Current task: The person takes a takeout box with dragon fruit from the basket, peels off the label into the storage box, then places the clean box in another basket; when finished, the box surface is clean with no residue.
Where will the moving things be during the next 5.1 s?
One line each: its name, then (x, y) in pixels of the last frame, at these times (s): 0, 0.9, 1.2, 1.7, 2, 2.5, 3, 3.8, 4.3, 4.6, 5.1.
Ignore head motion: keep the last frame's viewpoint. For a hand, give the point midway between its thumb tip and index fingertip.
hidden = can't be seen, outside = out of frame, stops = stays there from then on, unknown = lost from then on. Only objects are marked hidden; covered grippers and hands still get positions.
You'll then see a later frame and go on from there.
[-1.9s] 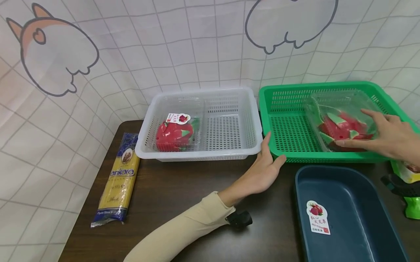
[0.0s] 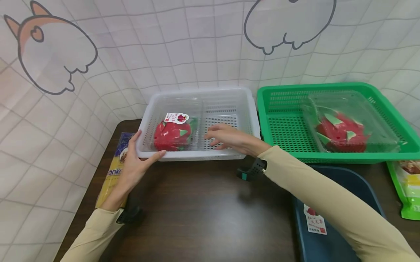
clear plastic box with dragon fruit: (177, 127) (177, 125) (177, 124) (174, 122) (174, 121) (175, 122) (174, 124) (179, 113) (184, 153) (203, 194) (229, 208)
white dragon fruit label sticker: (177, 118) (177, 118) (172, 114) (168, 112) (168, 112) (170, 113) (171, 114) (177, 97) (182, 139) (201, 185) (229, 209)
left hand: (153, 141) (153, 141) (152, 141) (152, 141) (153, 141) (152, 140) (152, 140) (153, 141) (155, 139) (151, 141) (140, 140)
right hand: (205, 133) (202, 126) (200, 121) (197, 113) (195, 111) (192, 114) (193, 114) (208, 104) (224, 124) (235, 151) (252, 168)

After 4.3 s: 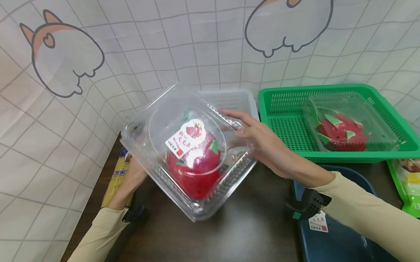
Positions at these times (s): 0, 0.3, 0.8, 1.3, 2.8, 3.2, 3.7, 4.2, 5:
clear plastic box with dragon fruit: (189, 151) (207, 190) (232, 205) (228, 206) (229, 200) (230, 195) (230, 192) stops
white dragon fruit label sticker: (186, 138) (205, 182) (231, 205) (226, 203) (227, 193) (229, 187) (230, 183) (229, 181) (228, 180)
left hand: (159, 140) (156, 141) (145, 140) (181, 169) (190, 171) (193, 170) (194, 167) stops
right hand: (226, 124) (237, 150) (254, 167) (248, 167) (254, 167) (256, 166) (257, 164) (256, 162) (256, 161)

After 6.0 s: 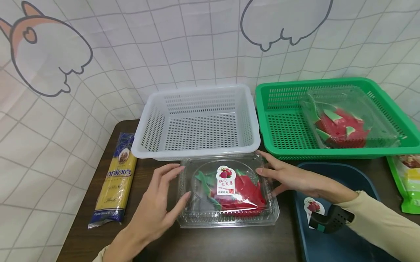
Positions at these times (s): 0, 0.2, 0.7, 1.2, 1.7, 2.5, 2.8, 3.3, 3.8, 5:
white dragon fruit label sticker: (226, 180) (226, 180) (226, 180) (226, 180) (226, 180) (226, 180) (224, 181) (224, 186) (224, 186) (284, 194)
left hand: (187, 176) (204, 182) (207, 185) stops
right hand: (254, 160) (254, 159) (259, 162) (251, 170) (222, 169) (218, 168) (218, 166) (216, 175) (221, 177) (289, 183)

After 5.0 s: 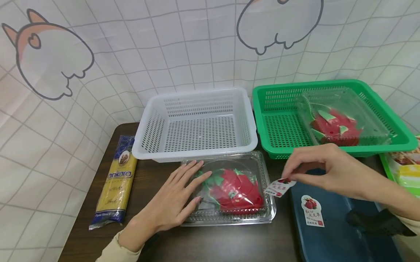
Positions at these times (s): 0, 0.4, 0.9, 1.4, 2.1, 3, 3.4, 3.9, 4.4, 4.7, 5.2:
white dragon fruit label sticker: (280, 187) (325, 194) (335, 207) (335, 204) (333, 210) stops
right hand: (286, 180) (321, 187) (323, 196) (320, 192) (318, 187) (263, 172) (258, 173) (259, 174) (260, 174) (262, 176) (261, 180)

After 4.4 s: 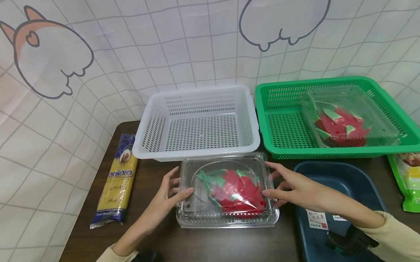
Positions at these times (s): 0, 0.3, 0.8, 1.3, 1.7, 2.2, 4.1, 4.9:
clear plastic box with dragon fruit: (227, 190) (227, 192) (226, 195) (224, 196) (219, 188) (229, 200) (307, 143) (306, 102)
left hand: (185, 174) (188, 172) (189, 170) (181, 170) (172, 164) (181, 164) (220, 147) (271, 140)
right hand: (263, 174) (264, 176) (263, 180) (267, 180) (273, 167) (263, 173) (331, 116) (332, 93)

